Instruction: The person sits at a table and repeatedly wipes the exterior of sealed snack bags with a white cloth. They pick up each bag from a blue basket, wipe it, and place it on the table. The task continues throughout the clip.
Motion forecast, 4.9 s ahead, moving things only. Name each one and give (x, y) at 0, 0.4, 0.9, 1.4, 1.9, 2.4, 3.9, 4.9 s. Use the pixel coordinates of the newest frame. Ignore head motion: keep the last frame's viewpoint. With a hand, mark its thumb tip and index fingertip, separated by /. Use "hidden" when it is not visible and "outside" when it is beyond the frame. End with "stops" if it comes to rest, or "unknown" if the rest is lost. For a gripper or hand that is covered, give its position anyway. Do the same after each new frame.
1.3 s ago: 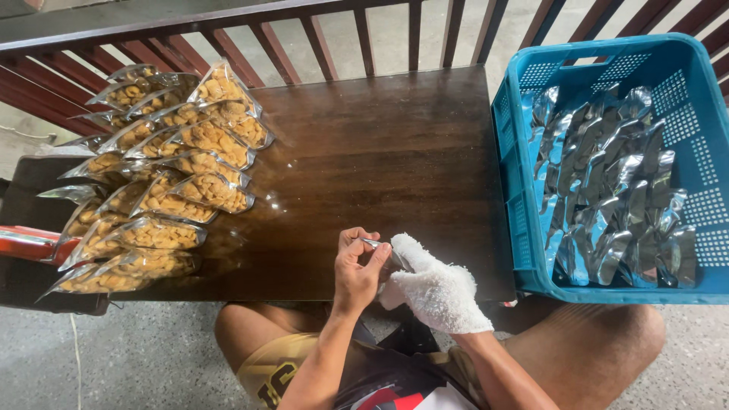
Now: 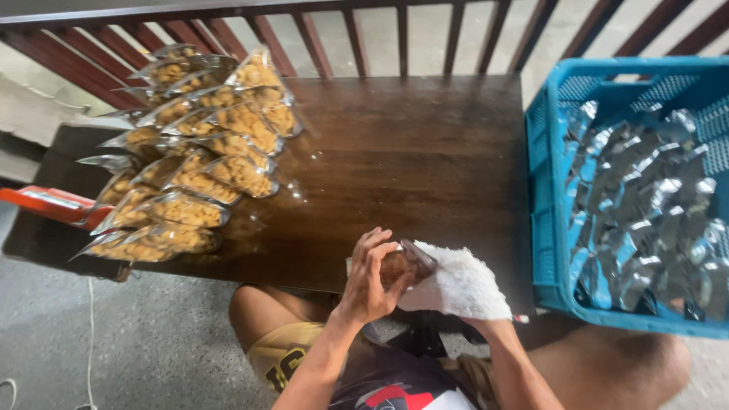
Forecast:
white cloth: (458, 285) (429, 287) (638, 310) outside (703, 301) (481, 273) (477, 281) (470, 289)
clear and silver snack bag: (401, 268) (275, 228) (237, 190) stops
clear and silver snack bag: hidden hidden hidden (539, 229) (571, 202) hidden (413, 258) (407, 263)
left hand: (409, 275)/(393, 248) (305, 237)/(287, 229) (339, 216)/(340, 217) (567, 210)/(563, 207) (544, 226)/(539, 226) (444, 258)/(452, 234) (426, 255)/(409, 229) (422, 243)/(417, 243)
right hand: (413, 293)/(418, 262) (392, 290)/(390, 263) (574, 279)/(592, 242) outside (643, 266)/(670, 217) (435, 265)/(468, 211) (440, 280)/(431, 235) (437, 276)/(425, 262)

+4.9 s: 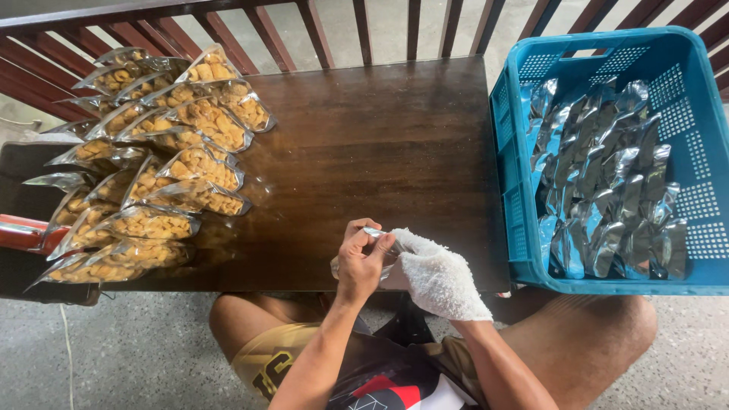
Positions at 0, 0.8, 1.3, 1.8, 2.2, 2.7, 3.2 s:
white cloth: (440, 279) (441, 275) (430, 281) (430, 277) (428, 275) (426, 276) (422, 278)
left hand: (392, 238)/(387, 239) (389, 246)/(386, 248) (377, 240)/(378, 245) (389, 244)/(387, 248) (384, 243)/(375, 249) (379, 247)/(374, 249) (374, 244)/(375, 246)
right hand: (408, 269)/(396, 257) (403, 284)/(390, 277) (389, 292)/(378, 273) (391, 274)/(384, 258) (394, 288)/(380, 285) (394, 285)/(381, 274) (380, 291)/(375, 271)

